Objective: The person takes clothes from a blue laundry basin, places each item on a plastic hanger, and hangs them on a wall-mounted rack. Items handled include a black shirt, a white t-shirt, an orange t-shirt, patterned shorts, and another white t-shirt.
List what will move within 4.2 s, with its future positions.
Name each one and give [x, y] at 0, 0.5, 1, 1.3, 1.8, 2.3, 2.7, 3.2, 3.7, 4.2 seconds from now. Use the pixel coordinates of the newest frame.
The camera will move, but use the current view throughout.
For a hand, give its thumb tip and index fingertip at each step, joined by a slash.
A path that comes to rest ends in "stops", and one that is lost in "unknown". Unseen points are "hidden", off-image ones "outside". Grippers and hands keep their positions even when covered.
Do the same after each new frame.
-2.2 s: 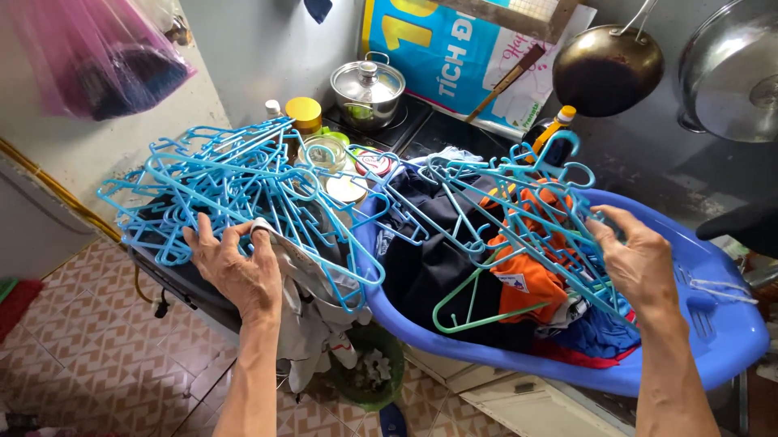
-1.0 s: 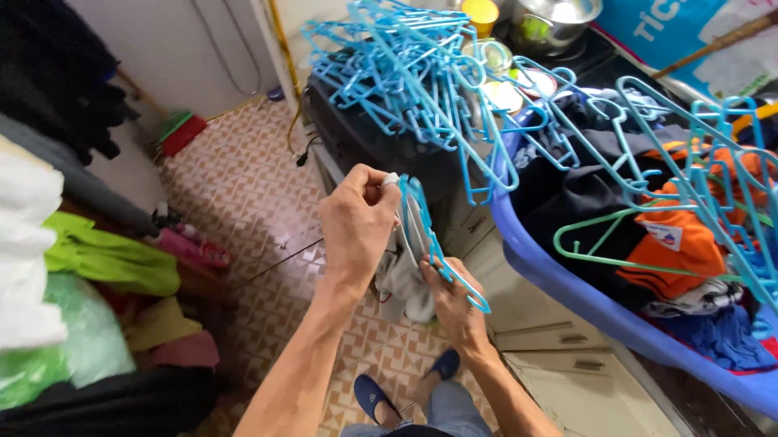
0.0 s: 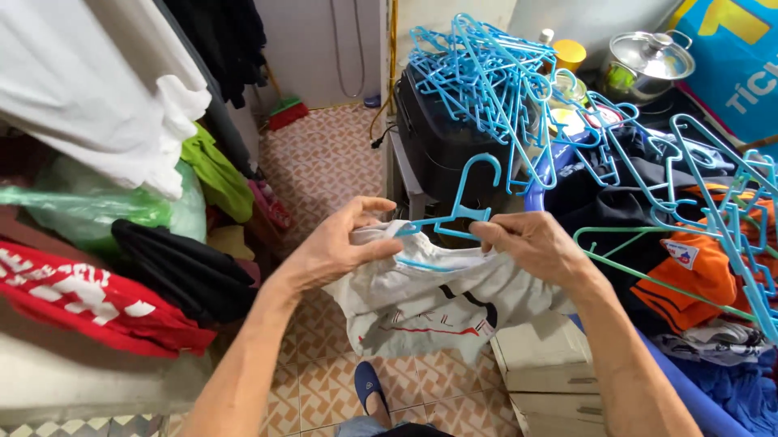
light grey printed t-shirt: [425, 297] [385, 300] [359, 313] [355, 305] [311, 291] [221, 285] [167, 248] outside outside outside
small blue plastic hanger: [452, 231] [382, 223] [343, 252] [328, 239] [288, 226] [190, 206] [61, 151] outside outside outside
left hand: [397, 249]/[391, 204] [300, 261]/[307, 268] [275, 278]/[289, 274] [255, 287]/[273, 287] [206, 270]/[222, 279] [93, 260]/[117, 259] outside unknown
right hand: [479, 229]/[482, 251] [473, 236]/[465, 236] [431, 231]/[420, 228] [417, 213]/[410, 211] [380, 205]/[376, 208] [268, 193]/[266, 193] [160, 125]/[165, 135] outside outside outside

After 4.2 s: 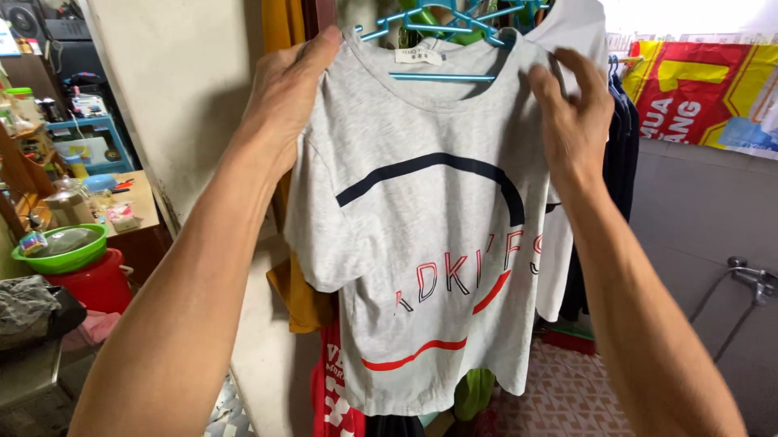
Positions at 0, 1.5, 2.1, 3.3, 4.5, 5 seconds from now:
light grey printed t-shirt: [425, 225] [418, 274] [413, 296] hidden hidden hidden
left hand: [337, 31]/[350, 64] [339, 433]/[333, 429] outside unknown
right hand: [540, 71]/[555, 47] outside outside unknown

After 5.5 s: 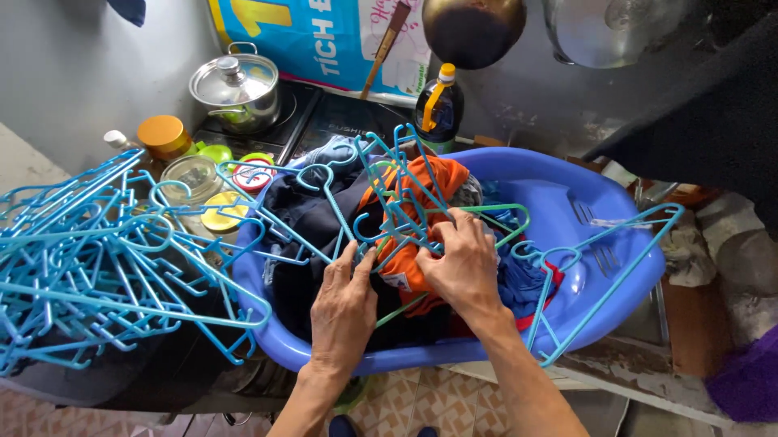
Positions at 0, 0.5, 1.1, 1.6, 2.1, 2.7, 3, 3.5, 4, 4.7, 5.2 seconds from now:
green plastic hanger: [425, 249] [423, 251] [426, 244] [423, 243] [409, 250] [547, 266] [543, 277] stops
small blue plastic hanger: [411, 194] [403, 191] [402, 201] [430, 251] [502, 208] [687, 278] [641, 268] [543, 252] [553, 222] outside outside
orange polo shirt: [413, 218] [413, 218] [413, 218] [413, 218] [413, 218] [413, 218] [433, 238] [412, 210] [330, 296] outside outside
small bright blue plastic hanger: [407, 170] [407, 170] [407, 170] [430, 206] [444, 234] [523, 272] stops
left hand: [364, 285]/[374, 248] [368, 270]/[375, 248] [363, 274]/[353, 239] [345, 285]/[350, 246] [384, 280]/[381, 261] [500, 290]/[500, 261] [416, 221]/[405, 220] [349, 166]/[357, 149] [202, 265]/[225, 245] outside outside
right hand: [427, 253]/[435, 237] [435, 247]/[446, 232] [448, 253]/[456, 245] [477, 290]/[485, 281] [503, 265]/[487, 251] [595, 303]/[618, 286] [561, 304]/[590, 275] [473, 306]/[499, 263] [458, 257]/[472, 211] outside outside

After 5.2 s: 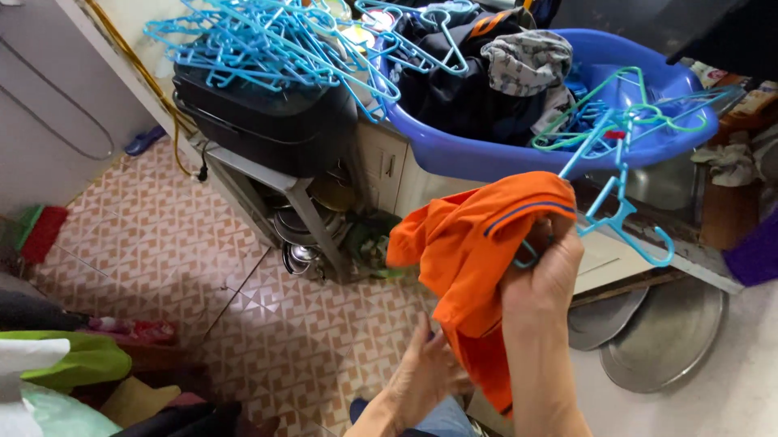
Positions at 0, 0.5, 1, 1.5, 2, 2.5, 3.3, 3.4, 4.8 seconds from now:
small blue plastic hanger: [602, 188] [589, 248] [469, 273] [426, 276] [406, 291] [386, 266] [432, 305] [444, 311] [435, 204]
orange polo shirt: [480, 261] [451, 283] [372, 282] [328, 303] [334, 296] [345, 259] [407, 283] [401, 327] [432, 289]
left hand: [420, 311]/[474, 318] [349, 284]/[394, 275] [376, 251]/[358, 287] [325, 247]/[328, 222] [320, 225]/[313, 240] [363, 255]/[377, 234] [384, 319]/[381, 269] [411, 329]/[404, 280] [373, 244]/[369, 249]
right hand: [558, 199]/[553, 213] [540, 256]/[533, 251] [476, 316]/[468, 303] [429, 324]/[415, 306] [422, 358]/[404, 343] [346, 315]/[350, 310] [419, 287]/[397, 273] [434, 286]/[409, 273] [502, 259]/[487, 269]

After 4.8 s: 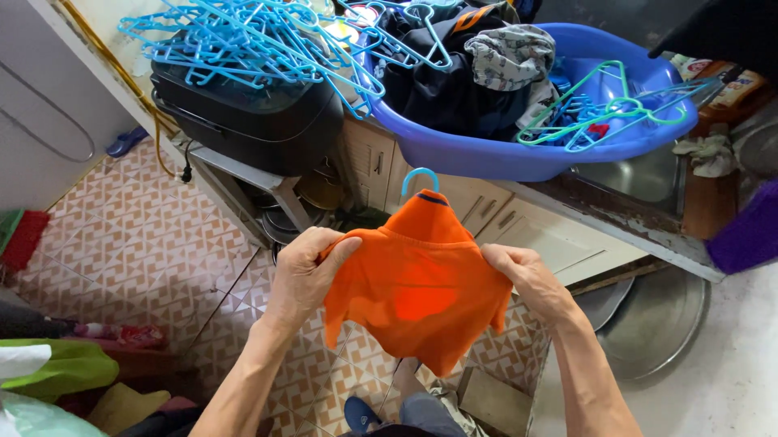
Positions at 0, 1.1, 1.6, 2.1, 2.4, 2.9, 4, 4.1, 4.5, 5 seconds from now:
green plastic hanger: [596, 107] [596, 107] [596, 107] [596, 107] [596, 107] [596, 107] [596, 107] [596, 107] [596, 107] [606, 120]
small blue plastic hanger: [421, 200] [555, 180] [594, 150] [720, 37] outside outside hidden hidden hidden hidden
orange polo shirt: [419, 285] [484, 262] [524, 248] [646, 164] [725, 88] outside outside outside outside outside
left hand: [359, 242]/[355, 247] [413, 209]/[416, 226] [450, 158]/[458, 183] [555, 59]/[536, 97] outside/[620, 19] outside outside outside [624, 80]/[624, 85] [617, 116]/[606, 119]
right hand: [489, 254]/[474, 264] [572, 267]/[582, 232] [652, 236]/[653, 232] [744, 199]/[733, 220] outside/[765, 133] outside outside outside [715, 160]/[709, 162] [689, 135]/[675, 146]

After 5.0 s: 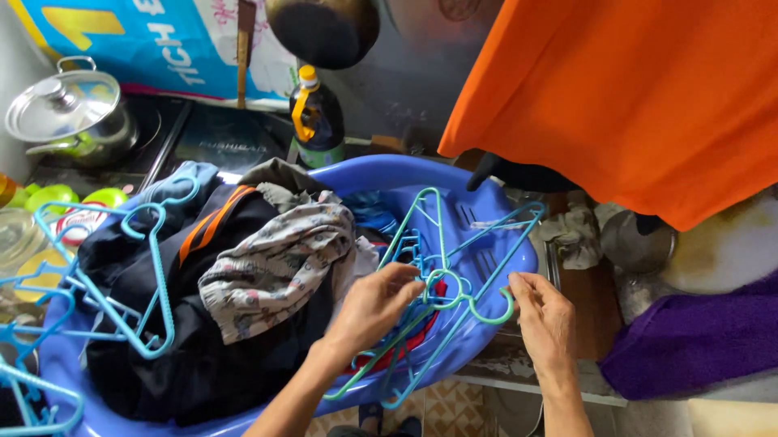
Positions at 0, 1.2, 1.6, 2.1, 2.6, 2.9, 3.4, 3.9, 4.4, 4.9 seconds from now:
green plastic hanger: [419, 279] [306, 336] [410, 250] [375, 301] [358, 265] [380, 275] [277, 303] stops
grey patterned shorts: [277, 267] [277, 267] [282, 269] [249, 248] [256, 271] [229, 310] outside outside outside outside
small bright blue plastic hanger: [407, 273] [407, 273] [407, 273] [407, 273] [407, 273] [407, 273] [381, 255] [229, 416] outside outside
left hand: [423, 286]/[420, 274] [232, 371]/[214, 348] [249, 329]/[225, 322] [203, 265]/[197, 268] [86, 91]/[58, 174] [51, 220]/[68, 240] outside outside outside outside
right hand: [513, 277]/[506, 284] [395, 266]/[391, 246] [457, 231]/[454, 251] [405, 279]/[405, 259] [369, 331]/[358, 312] [413, 296]/[420, 270] [409, 252]/[423, 268] outside outside outside

